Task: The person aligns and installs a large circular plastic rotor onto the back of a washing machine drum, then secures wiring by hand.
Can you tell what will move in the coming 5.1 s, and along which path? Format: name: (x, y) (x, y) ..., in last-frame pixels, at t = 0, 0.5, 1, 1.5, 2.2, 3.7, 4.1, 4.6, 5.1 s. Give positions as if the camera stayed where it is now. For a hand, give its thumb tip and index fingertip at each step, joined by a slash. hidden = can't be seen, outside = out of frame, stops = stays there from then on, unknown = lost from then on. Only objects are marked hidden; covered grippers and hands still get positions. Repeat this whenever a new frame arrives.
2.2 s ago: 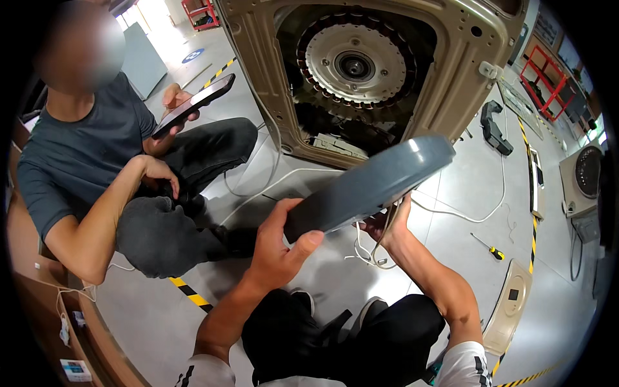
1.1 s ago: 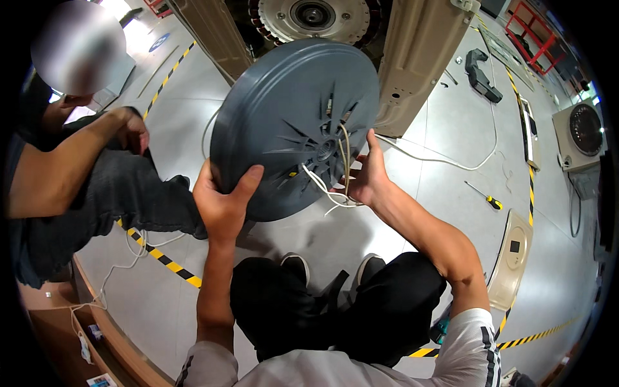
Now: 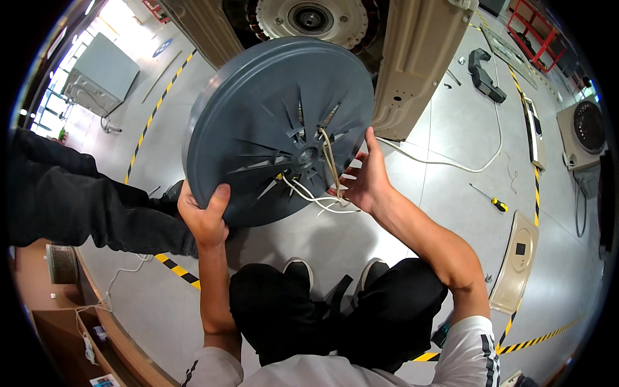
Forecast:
dark gray circular plastic rotor with pull cords: (289, 138) (294, 147) (280, 150) (259, 146) (271, 153) (274, 164) (276, 164) (276, 165) (282, 160)
left hand: (224, 185)/(211, 165) (240, 187)/(225, 169) (220, 177)/(212, 166) (179, 184)/(185, 165) (197, 177)/(198, 165) (210, 192)/(205, 177) (214, 200)/(206, 183) (216, 208)/(205, 183) (222, 210)/(206, 185)
right hand: (370, 129)/(343, 150) (364, 133)/(346, 163) (350, 140)/(338, 170) (361, 134)/(332, 161) (356, 145)/(327, 172) (355, 152)/(324, 178) (356, 149)/(324, 175) (357, 150)/(324, 174) (362, 147)/(330, 170)

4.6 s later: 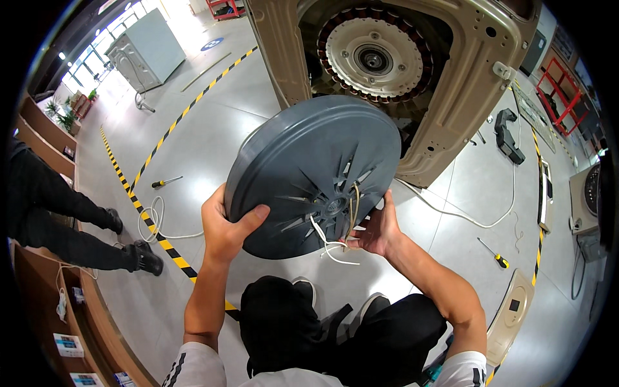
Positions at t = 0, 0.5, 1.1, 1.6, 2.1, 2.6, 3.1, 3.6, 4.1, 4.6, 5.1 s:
dark gray circular plastic rotor with pull cords: (319, 185) (326, 181) (332, 167) (342, 126) (368, 115) (369, 108) (375, 91) (370, 86) (366, 88) (363, 104) (363, 100)
left hand: (265, 208)/(256, 183) (270, 211)/(257, 184) (267, 169)/(254, 154) (272, 112)/(256, 90) (320, 86)/(305, 49) (341, 71)/(329, 35) (345, 57)/(328, 25) (341, 51)/(321, 25) (335, 56)/(318, 28) (336, 77)/(319, 46) (335, 73)/(314, 44)
right hand: (389, 187)/(353, 204) (394, 186)/(359, 201) (400, 180)/(369, 193) (409, 155)/(378, 166) (408, 167)/(383, 159) (395, 158)/(374, 150) (405, 142)/(389, 141) (403, 141)/(387, 139) (406, 146)/(392, 140) (399, 156)/(383, 152) (401, 148)/(383, 143)

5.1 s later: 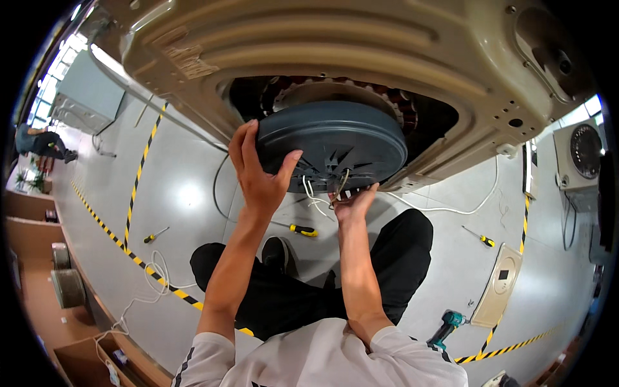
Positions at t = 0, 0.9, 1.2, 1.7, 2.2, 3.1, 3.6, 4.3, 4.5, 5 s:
dark gray circular plastic rotor with pull cords: (332, 152) (347, 144) (358, 144) (356, 133) (335, 127) (341, 124) (338, 119) stops
left hand: (294, 152)/(259, 124) (335, 140)/(296, 106) (335, 138)/(296, 103) (316, 120)/(274, 88) (300, 112)/(261, 83) (329, 107)/(281, 70) (311, 132)/(258, 109) (302, 90)/(241, 58) (317, 89)/(258, 55) (328, 91)/(271, 50)
right hand: (379, 182)/(358, 172) (377, 163)/(360, 148) (390, 167)/(372, 149) (395, 163)/(378, 153) (391, 163)/(375, 153) (390, 158)/(371, 144) (386, 155)/(370, 142) (382, 151)/(363, 138) (379, 146)/(359, 134) (378, 146)/(359, 135)

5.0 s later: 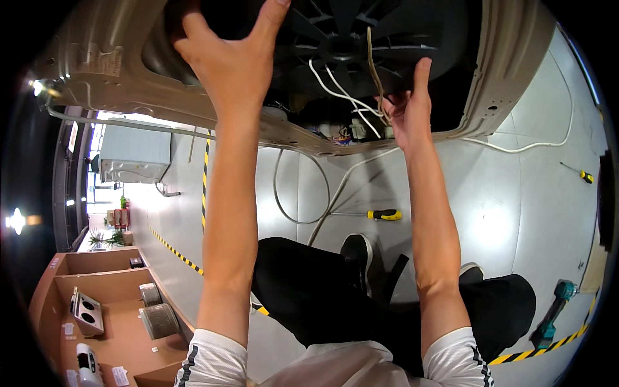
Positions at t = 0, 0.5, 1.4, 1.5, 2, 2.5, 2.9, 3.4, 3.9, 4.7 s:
dark gray circular plastic rotor with pull cords: (340, 37) (331, 28) (339, 40) (338, 41) (340, 37) (334, 29) (337, 36) (337, 41) (333, 40) (335, 34)
left hand: outside/(191, 4) outside/(200, 15) outside outside (317, 11)/outside (272, 12)/(200, 40) (280, 14)/(190, 38) (307, 42)/(190, 14) (305, 40)/(196, 14) (314, 60)/outside
right hand: (423, 62)/(397, 66) (413, 72)/(378, 71) (413, 63)/(379, 85) (413, 64)/(377, 88) (413, 64)/(377, 84) (396, 63)/(421, 72) (393, 65)/(405, 77) (394, 61)/(402, 66) (389, 66)/(411, 77) (348, 58)/(405, 30)

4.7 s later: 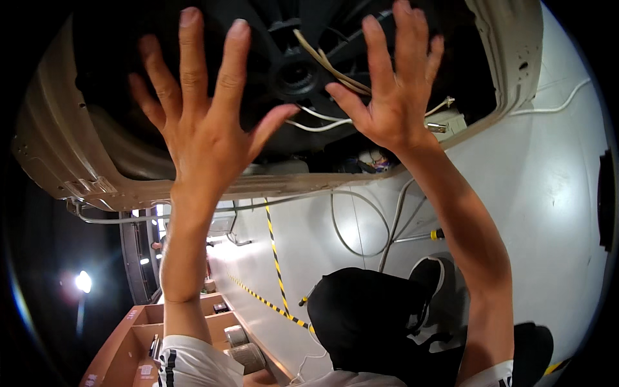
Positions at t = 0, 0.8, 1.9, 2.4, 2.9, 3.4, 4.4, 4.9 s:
left hand: (294, 106)/(257, 19) (245, 75)/(236, 14) (316, 163)/(303, 142) (299, 108)/(328, 106) (295, 99)/(322, 120) (315, 113)/(314, 152) (286, 116)/(322, 156) (276, 113)/(316, 153)
right hand: (334, 85)/(375, 18) (334, 73)/(367, 3) (371, 106)/(373, 118) (345, 71)/(354, 60) (317, 42)/(353, 74) (338, 58)/(393, 87) (317, 76)/(369, 107) (320, 77)/(381, 97)

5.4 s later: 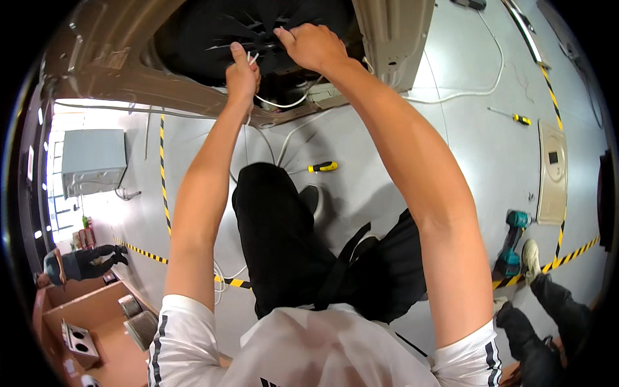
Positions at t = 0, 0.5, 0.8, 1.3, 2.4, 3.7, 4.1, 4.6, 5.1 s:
dark gray circular plastic rotor with pull cords: (259, 35) (260, 28) (265, 34) (265, 35) (272, 41) (270, 36) (272, 37) stops
left hand: (234, 46)/(251, 74) (235, 44)/(256, 72) (240, 44)/(259, 71) (238, 44)/(263, 67) (259, 58)/(272, 78) (224, 42)/(189, 33) (236, 26)/(177, 18) (234, 17)/(177, 15) (234, 24)/(185, 27)
right hand: (279, 33)/(291, 44) (280, 33)/(292, 43) (283, 32)/(292, 46) (282, 29)/(288, 51) (299, 34)/(306, 61) (350, 47)/(330, 52) (345, 47)/(329, 41) (350, 46)/(332, 35) (350, 48)/(331, 41)

